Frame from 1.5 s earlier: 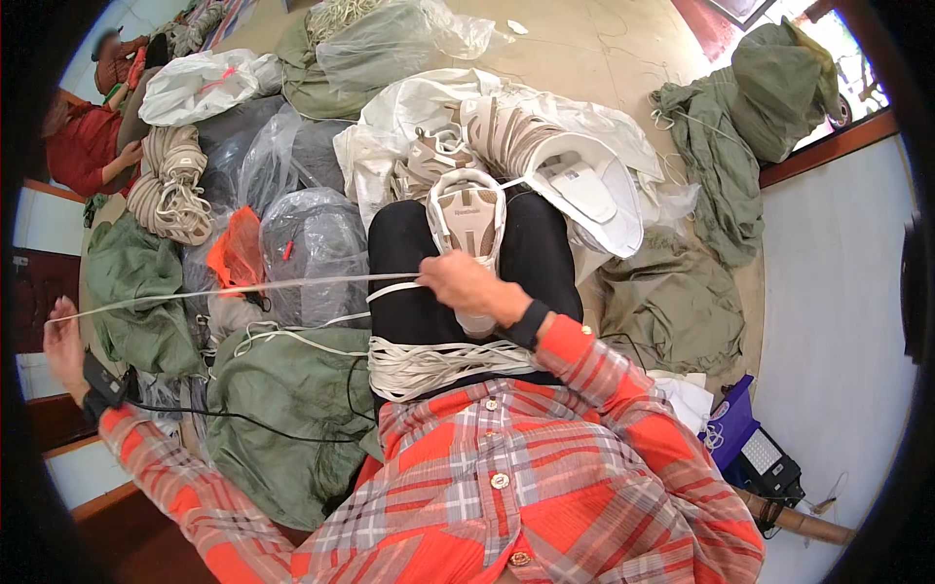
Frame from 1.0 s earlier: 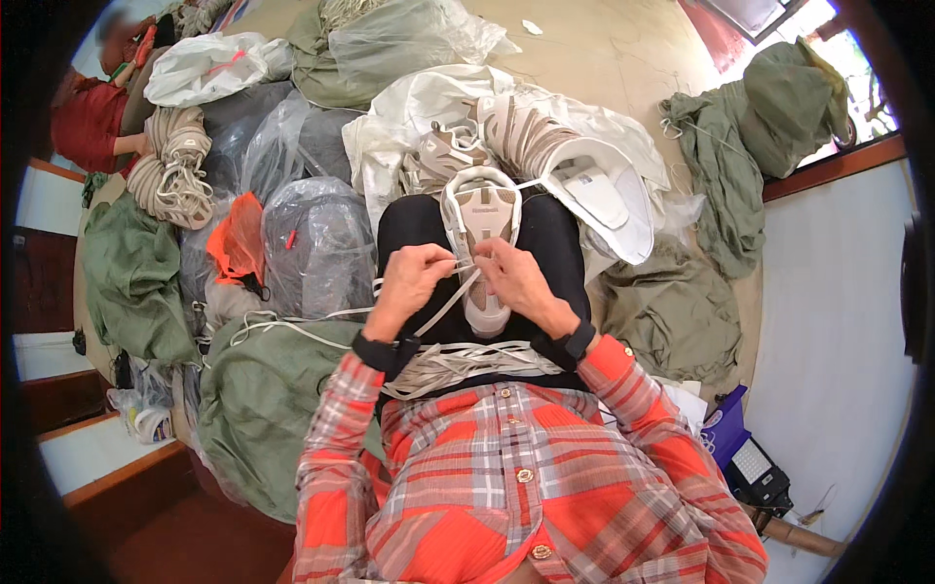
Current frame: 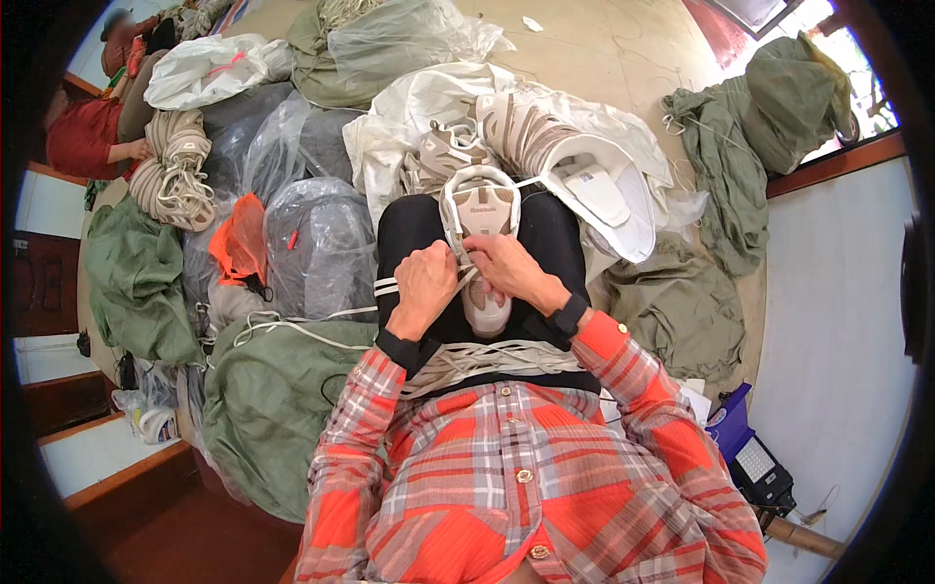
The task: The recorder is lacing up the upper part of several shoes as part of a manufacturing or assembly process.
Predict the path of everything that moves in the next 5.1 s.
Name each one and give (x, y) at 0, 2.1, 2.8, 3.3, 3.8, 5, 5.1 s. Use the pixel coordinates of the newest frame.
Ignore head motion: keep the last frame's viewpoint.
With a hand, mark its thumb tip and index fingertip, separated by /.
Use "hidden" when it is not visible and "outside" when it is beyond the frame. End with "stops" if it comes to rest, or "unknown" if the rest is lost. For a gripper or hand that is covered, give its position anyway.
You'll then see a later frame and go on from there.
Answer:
beige and white sneaker upper: (484, 237) (484, 243) (487, 246) (490, 228) (485, 234) (485, 254) (496, 254)
flat white shoelace: (466, 279) (506, 249) (484, 258) (488, 254) (489, 271) hidden hidden
left hand: (452, 254)/(444, 261) (499, 241)/(501, 237) (448, 258)/(448, 267) (453, 260)/(467, 268) (446, 259)/(460, 264) (478, 209)/(474, 186) (486, 209)/(482, 189)
right hand: (480, 254)/(465, 249) (525, 246)/(521, 244) (509, 255)/(512, 245) (502, 272)/(512, 261) (505, 267)/(518, 263) unknown

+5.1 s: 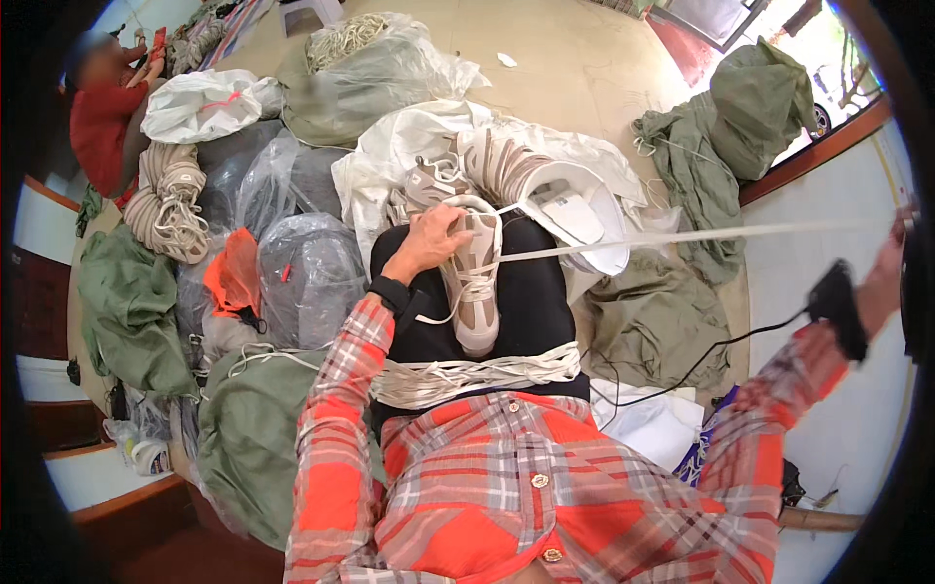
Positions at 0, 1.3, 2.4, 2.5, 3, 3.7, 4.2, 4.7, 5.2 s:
beige and white sneaker upper: (473, 277) (454, 275) (474, 267) (477, 268) (477, 254) (466, 270) (458, 265) (458, 265) (463, 273)
flat white shoelace: hidden (453, 281) (471, 263) (468, 263) (454, 271) (444, 266) (390, 301) (447, 291) (444, 287)
left hand: (461, 235)/(456, 218) (456, 229)/(460, 233) (460, 248)/(451, 253) (449, 244)/(450, 254) (461, 268)/(468, 269) (299, 299)/(297, 297) (228, 332)/(227, 327) (398, 267)/(400, 258) (426, 263)/(421, 267)

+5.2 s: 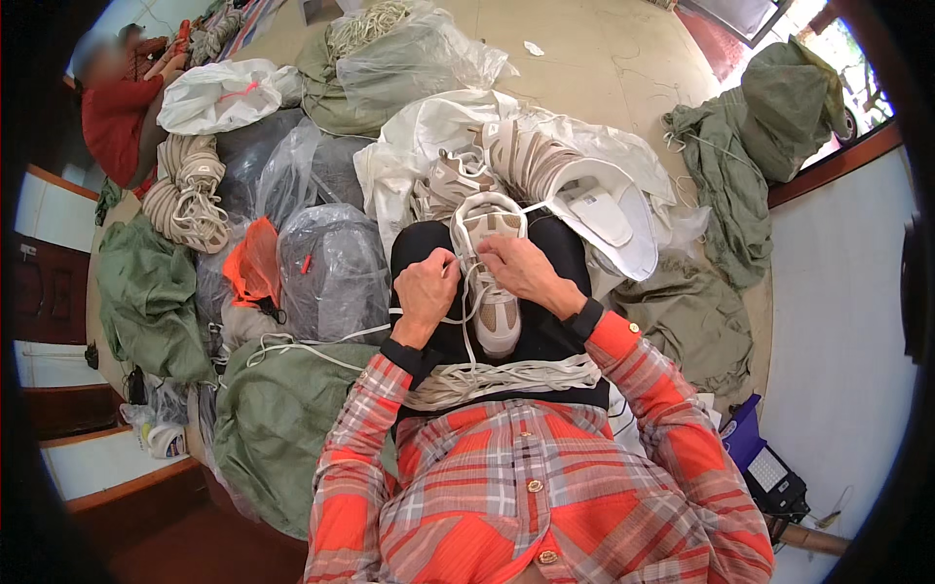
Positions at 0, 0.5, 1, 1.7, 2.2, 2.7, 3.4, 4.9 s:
flat white shoelace: (472, 286) (472, 282) (473, 272) (521, 255) (514, 262) (518, 258) (482, 246) (469, 258)
left hand: (454, 260)/(449, 263) (458, 260)/(451, 267) (438, 283)/(435, 297) (462, 262)/(466, 239) (508, 250)/(509, 246) (514, 255)/(513, 254) (435, 250)/(434, 256) (328, 235)/(326, 225)
right hand: (484, 254)/(483, 253) (485, 257)/(477, 260) (522, 223)/(530, 218) (775, 253)/(774, 249) (540, 255)/(538, 251) (539, 252)/(533, 247) (512, 261)/(517, 250) (524, 237)/(528, 229)

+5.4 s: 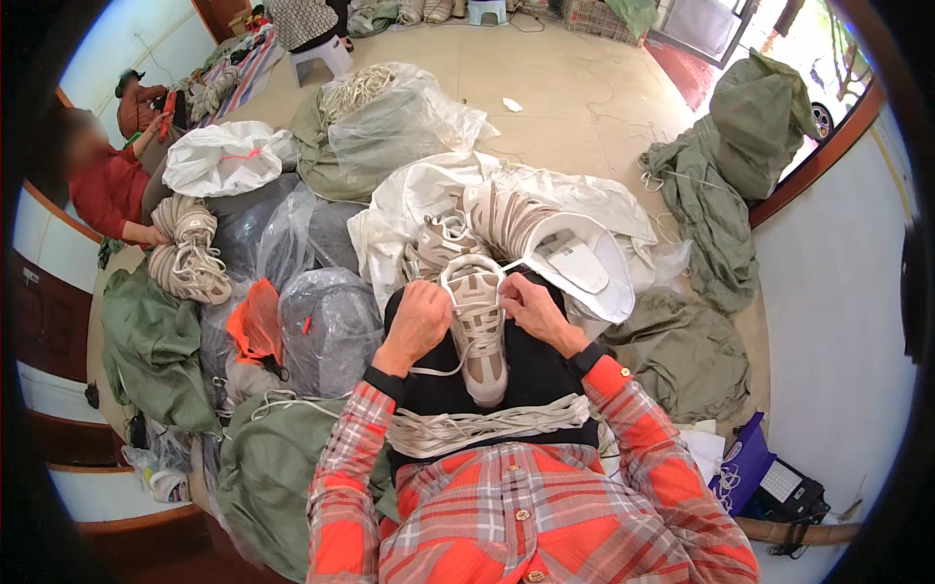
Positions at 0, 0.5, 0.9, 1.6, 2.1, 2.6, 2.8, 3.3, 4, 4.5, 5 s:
beige and white sneaker upper: (478, 327) (480, 328) (477, 329) (472, 307) (464, 324) (477, 332) stops
flat white shoelace: (473, 321) (476, 316) (442, 316) (399, 368) (450, 356) (463, 340) (463, 337) (467, 333) (449, 306) (470, 308) (473, 310)
left hand: (455, 310)/(447, 304) (462, 305)/(452, 303) (365, 335)/(361, 338) (312, 333)/(319, 333) (424, 308)/(424, 315) (447, 312)/(442, 316) (447, 309)/(440, 314) (446, 309)/(442, 313) (401, 332)/(411, 334) (428, 316)/(427, 306) (440, 332)/(436, 327)
right hand: (502, 301)/(504, 293) (505, 299)/(505, 296) (470, 310)/(477, 317) (422, 393)/(433, 383) (474, 308)/(475, 304) (468, 307)/(467, 304) (467, 306)/(465, 303) (461, 303)/(459, 299) (493, 269)/(494, 266) (583, 225)/(576, 229) (573, 235)/(569, 233)

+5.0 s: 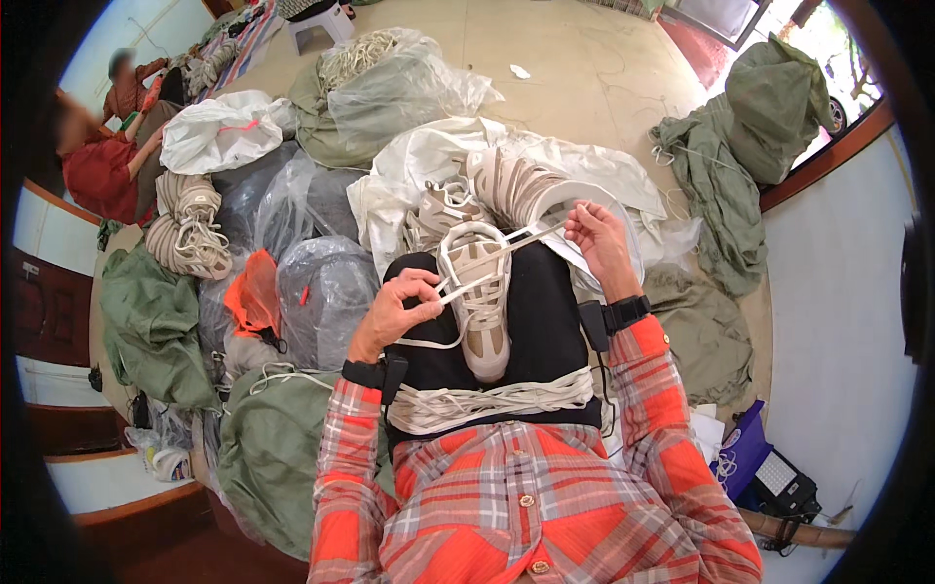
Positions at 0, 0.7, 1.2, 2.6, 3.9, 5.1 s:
flat white shoelace: (476, 282) (478, 280) (448, 315) (467, 293) (469, 299) (473, 286)
left hand: (440, 304)/(436, 299) (468, 327)/(457, 321) (398, 319)/(393, 320) (403, 303)/(407, 310) (460, 312)/(454, 317) (452, 324)/(461, 323)
right hand: (584, 206)/(579, 204) (570, 237)/(574, 228) (464, 311)/(461, 305) (436, 356)/(435, 351) (479, 309)/(474, 315) (536, 243)/(530, 249)

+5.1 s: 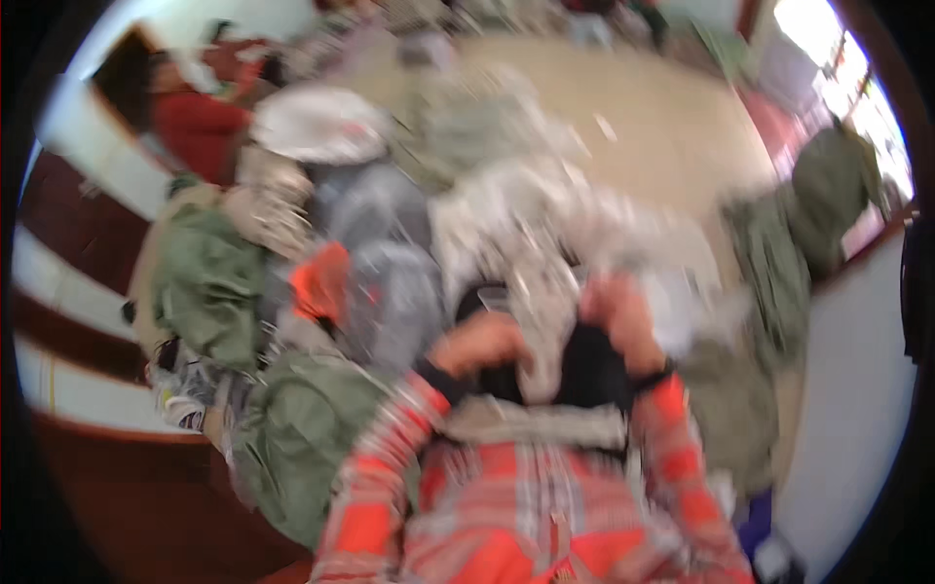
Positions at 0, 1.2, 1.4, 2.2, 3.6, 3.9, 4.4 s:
flat white shoelace: (542, 324) (552, 346) (547, 334) (562, 330) (544, 343) (525, 327) (469, 339)
left hand: (515, 354)/(523, 355) (545, 354)/(551, 336) (542, 352)/(548, 333) (553, 344)/(562, 335) (518, 348)/(522, 347) (318, 289)/(316, 281) (188, 301)/(187, 286)
right hand: (603, 297)/(597, 301) (572, 346)/(574, 347) (565, 344)/(569, 344) (579, 338)/(580, 327) (567, 358)/(574, 355) (582, 403)/(594, 397) (526, 350)/(528, 348)

